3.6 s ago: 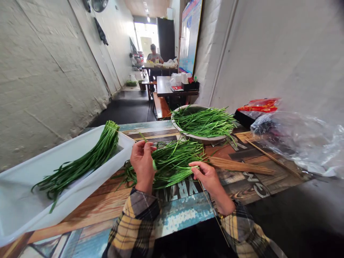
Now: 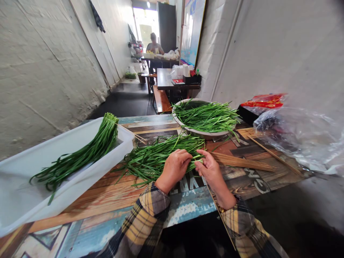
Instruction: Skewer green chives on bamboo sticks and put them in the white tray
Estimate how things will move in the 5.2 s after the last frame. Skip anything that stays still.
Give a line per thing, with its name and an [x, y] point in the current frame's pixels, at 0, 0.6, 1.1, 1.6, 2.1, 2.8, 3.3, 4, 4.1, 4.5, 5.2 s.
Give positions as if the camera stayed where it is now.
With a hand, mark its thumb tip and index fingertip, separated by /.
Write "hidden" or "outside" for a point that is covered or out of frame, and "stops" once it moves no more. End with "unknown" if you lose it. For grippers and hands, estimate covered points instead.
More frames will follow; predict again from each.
bamboo skewer: [212, 196] [220, 208] [213, 198] [211, 205] [212, 202] [213, 200] [213, 199] [213, 199] [213, 199] [213, 199] [212, 201]
single chive stalk: hidden hidden hidden [183, 153] [185, 153] [188, 156] [189, 157] [190, 157] [190, 158] [191, 158] hidden
left hand: [191, 159]/[193, 162] [193, 161]/[194, 161] [193, 162]/[192, 161] [186, 157]/[187, 154] [182, 156]/[186, 155] [187, 157]/[192, 157] [188, 159]/[193, 158] [188, 159]/[195, 158] [188, 159]/[195, 159] [189, 159]/[195, 159] [182, 152]/[186, 150]
right hand: [195, 161]/[197, 152] [204, 155]/[198, 155] [196, 158]/[195, 160] [195, 159]/[195, 163] [198, 157]/[196, 160] [197, 159]/[194, 158] [197, 159]/[194, 159] [197, 160]/[194, 160] [197, 160]/[194, 159] [197, 160]/[196, 154] [197, 160]/[197, 159]

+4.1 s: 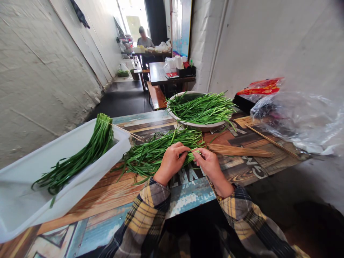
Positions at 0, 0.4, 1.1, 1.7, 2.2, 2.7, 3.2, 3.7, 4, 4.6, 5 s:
single chive stalk: hidden hidden hidden hidden hidden hidden [176, 148] [181, 151] [185, 151] stops
left hand: [185, 153]/[192, 152] [186, 152]/[192, 152] [179, 147]/[183, 145] [179, 147]/[180, 146] [184, 147]/[186, 149] [171, 143]/[170, 138] [176, 147]/[178, 144] [182, 149]/[184, 149] [186, 151]/[188, 151] stops

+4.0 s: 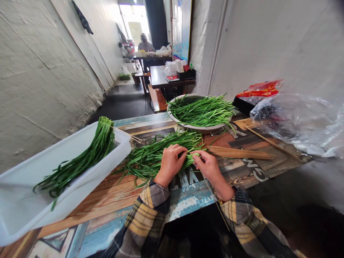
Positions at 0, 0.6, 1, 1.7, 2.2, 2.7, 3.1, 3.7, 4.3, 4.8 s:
left hand: [186, 153]/[188, 153] [187, 155]/[190, 155] [186, 156]/[190, 155] [186, 156]/[190, 156] [186, 155]/[191, 157] [188, 156]/[191, 158] [169, 144]/[164, 133] [194, 159]/[195, 156] [188, 150]/[191, 151] [188, 155]/[187, 156]

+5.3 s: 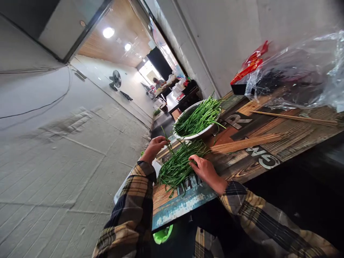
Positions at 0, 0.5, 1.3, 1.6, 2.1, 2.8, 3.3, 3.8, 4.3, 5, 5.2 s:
bamboo skewer: [218, 197] [222, 201] [217, 198] [215, 193] [212, 185] [210, 186] stops
bunch of green chives: [180, 174] [180, 176] [185, 171] [186, 170] [189, 166] [191, 167] [190, 167] [191, 167] [189, 165] stops
single chive stalk: [167, 140] [149, 137] [183, 161] [186, 161] [188, 158] [189, 159] [189, 160] [190, 160] [186, 158] stops
left hand: [168, 142]/[169, 143] [147, 136]/[144, 137] [185, 163]/[186, 159] [187, 160]/[189, 160] [189, 159]/[189, 160] [189, 159]/[191, 160] [189, 160]/[192, 160] [190, 161]/[192, 162] [187, 159]/[188, 160] [189, 159]/[189, 161] [185, 158]/[186, 160]
right hand: [190, 163]/[189, 161] [191, 163]/[190, 161] [192, 162]/[191, 160] [192, 162]/[190, 160] [193, 159]/[193, 158] [194, 160]/[195, 160] [193, 160]/[195, 161] [193, 161]/[196, 160] [193, 165]/[196, 168] stops

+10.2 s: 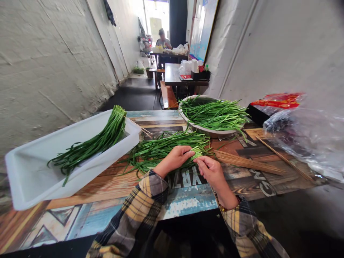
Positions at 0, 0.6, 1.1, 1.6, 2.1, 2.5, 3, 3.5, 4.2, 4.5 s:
bamboo skewer: [213, 191] [214, 192] [214, 192] [214, 192] [214, 194] [206, 206] [208, 204] [213, 198] [211, 185] [213, 187]
bunch of green chives: [188, 159] [189, 160] [187, 160] [188, 160] [188, 161] [190, 166] [188, 165] [189, 165] [185, 157] [187, 159]
left hand: [195, 153]/[188, 160] [197, 155]/[192, 163] [194, 148]/[189, 158] [194, 149]/[188, 158] [195, 151]/[189, 160] [197, 157]/[198, 157] [191, 152]/[194, 151] [198, 157]/[198, 157] [192, 148]/[192, 153] [194, 148]/[187, 156]
right hand: [197, 161]/[193, 163] [199, 159]/[195, 165] [197, 159]/[193, 165] [197, 160]/[193, 166] [197, 159]/[193, 166] [197, 158]/[196, 159] [202, 156]/[200, 161] [198, 152]/[196, 157] [197, 155]/[193, 164] [198, 156]/[194, 164]

